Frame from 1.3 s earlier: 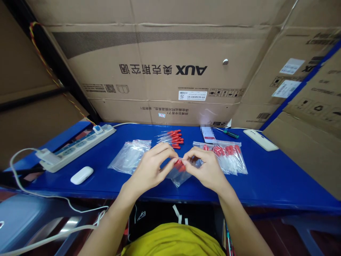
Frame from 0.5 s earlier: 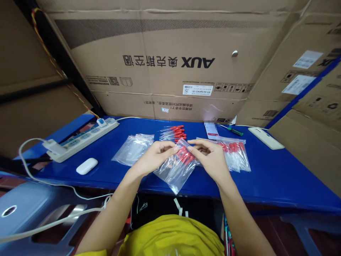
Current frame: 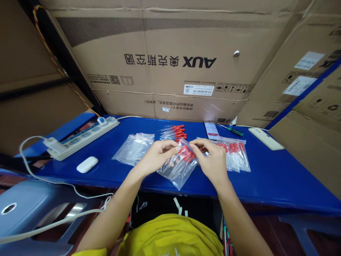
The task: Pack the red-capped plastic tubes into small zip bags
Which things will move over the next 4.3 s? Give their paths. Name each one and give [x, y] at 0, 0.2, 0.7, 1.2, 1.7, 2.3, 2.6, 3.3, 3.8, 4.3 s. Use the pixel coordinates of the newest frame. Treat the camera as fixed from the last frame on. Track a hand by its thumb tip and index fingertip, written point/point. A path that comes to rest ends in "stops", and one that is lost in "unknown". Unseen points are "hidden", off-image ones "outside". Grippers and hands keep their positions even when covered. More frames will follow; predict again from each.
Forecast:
clear zip bag of red-capped tubes: [180, 166] [180, 161] [184, 159] [184, 162] [184, 160] [184, 165] [183, 161] [180, 166] stops
left hand: [183, 149]/[181, 153] [181, 147]/[181, 153] [182, 145]/[176, 155] [182, 151]/[180, 158] [179, 153]/[177, 160] [189, 156]/[186, 164] [183, 147]/[183, 147] [182, 147]/[181, 151] [183, 147]/[182, 152] [184, 148]/[182, 154]
right hand: [191, 145]/[188, 146] [191, 146]/[187, 143] [186, 149]/[186, 153] [184, 153]/[185, 155] [186, 153]/[188, 153] [184, 157]/[188, 155] [185, 152]/[185, 154] [183, 153]/[184, 149] [184, 152]/[186, 153] [183, 152]/[185, 155]

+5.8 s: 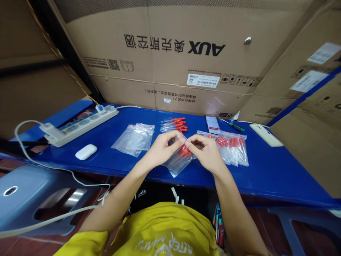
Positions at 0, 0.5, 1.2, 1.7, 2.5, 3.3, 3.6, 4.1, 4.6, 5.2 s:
clear zip bag of red-capped tubes: [178, 159] [177, 157] [177, 155] [179, 155] [213, 145] [209, 146] [217, 145] stops
clear zip bag: hidden hidden hidden hidden [129, 139] [129, 139] [133, 138] [130, 140] [138, 136] [197, 155]
left hand: [186, 140]/[185, 145] [184, 137]/[182, 142] [183, 137]/[181, 143] [184, 135]/[182, 141] [159, 117]/[160, 116] [133, 133]/[131, 126] [130, 133]/[132, 125] [144, 136]/[145, 128] [141, 131]/[142, 129] [175, 140]/[177, 143]
right hand: [184, 143]/[185, 147] [185, 143]/[186, 147] [186, 141]/[187, 147] [186, 140]/[186, 145] [214, 133]/[215, 137] [216, 131]/[219, 130] [188, 139]/[188, 139] [180, 144]/[179, 143] [179, 145]/[178, 143] [178, 139]/[174, 144]

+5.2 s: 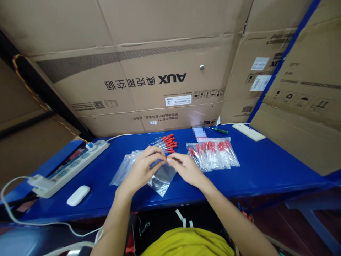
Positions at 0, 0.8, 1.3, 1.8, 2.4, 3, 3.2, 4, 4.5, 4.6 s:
clear zip bag: [161, 178] [161, 171] [163, 174] [164, 170] [162, 176] [166, 149] [156, 163] [138, 167] [115, 169] [117, 169]
left hand: [165, 161]/[166, 163] [165, 158]/[168, 160] [166, 151]/[159, 156] [170, 156]/[169, 165] [170, 162]/[167, 169] [161, 157]/[163, 153] [156, 152]/[166, 146] [149, 152]/[151, 153] [139, 149]/[141, 150] [138, 150]/[141, 151]
right hand: [167, 159]/[165, 164] [166, 161]/[168, 162] [171, 153]/[173, 157] [166, 162]/[169, 164] [169, 166]/[170, 159] [178, 150]/[185, 142] [168, 160]/[174, 148] [174, 159]/[166, 150] [174, 167]/[172, 154] [174, 167]/[172, 155]

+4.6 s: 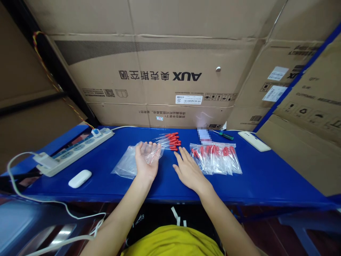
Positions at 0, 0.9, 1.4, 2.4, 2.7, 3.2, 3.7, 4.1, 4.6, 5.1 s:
red-capped plastic tube: [170, 149] [171, 149] [170, 153] [164, 158] [157, 155] [152, 155] [150, 154] [146, 152] [147, 153] hidden
red-capped plastic tube: hidden hidden hidden hidden hidden hidden [173, 144] [177, 143] [158, 155] [152, 154]
left hand: [143, 143]/[146, 144] [144, 143]/[146, 145] [143, 143]/[145, 145] [152, 142]/[154, 143] [151, 142]/[153, 142] [145, 144]/[146, 144] [143, 145]/[144, 144] [134, 147]/[137, 147] [139, 145]/[142, 144] [145, 145]/[146, 142]
right hand: [175, 165]/[174, 152] [172, 163]/[172, 151] [175, 156]/[173, 152] [167, 161]/[169, 162] [163, 157]/[161, 160] [174, 145]/[169, 141] [180, 145]/[178, 143] [183, 143]/[183, 146] [160, 157]/[159, 157] [157, 158]/[157, 157]

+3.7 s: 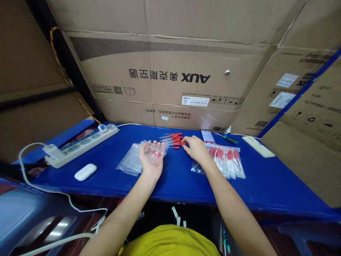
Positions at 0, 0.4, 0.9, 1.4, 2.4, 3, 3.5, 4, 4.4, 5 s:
red-capped plastic tube: [177, 144] [182, 142] [163, 153] [156, 152] hidden hidden hidden hidden hidden hidden
red-capped plastic tube: hidden hidden hidden hidden [173, 143] [176, 146] [163, 149] hidden hidden hidden
left hand: [148, 143]/[149, 142] [139, 144]/[142, 144] [145, 143]/[147, 142] [150, 142]/[152, 140] [147, 143]/[146, 141] [143, 145]/[144, 143] [155, 144]/[156, 139] [151, 145]/[151, 141] [151, 145]/[151, 140] [142, 145]/[144, 143]
right hand: [184, 145]/[182, 143] [188, 143]/[188, 146] [164, 156]/[164, 156] [161, 157]/[161, 156] [180, 146]/[179, 145] [186, 145]/[189, 146] [167, 151]/[167, 151] [180, 143]/[177, 137] [179, 144]/[177, 141] [184, 137]/[182, 136]

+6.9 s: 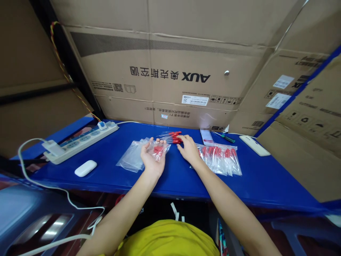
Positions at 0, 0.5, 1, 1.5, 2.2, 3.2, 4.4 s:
clear zip bag: [156, 149] [153, 148] [149, 149] [155, 150] [160, 149] [169, 147] [191, 170]
red-capped plastic tube: [173, 133] [180, 132] [173, 148] [161, 152] [164, 152] hidden hidden
left hand: [151, 142]/[152, 139] [145, 143]/[146, 140] [139, 143]/[143, 142] [152, 142]/[152, 139] [160, 141]/[161, 136] [174, 142]/[172, 133] [192, 158]/[192, 160]
right hand: [179, 144]/[176, 138] [185, 136]/[186, 136] [179, 150]/[183, 148] [164, 156]/[161, 154] [166, 152]/[169, 147] [189, 146]/[191, 144] [197, 159]/[194, 161]

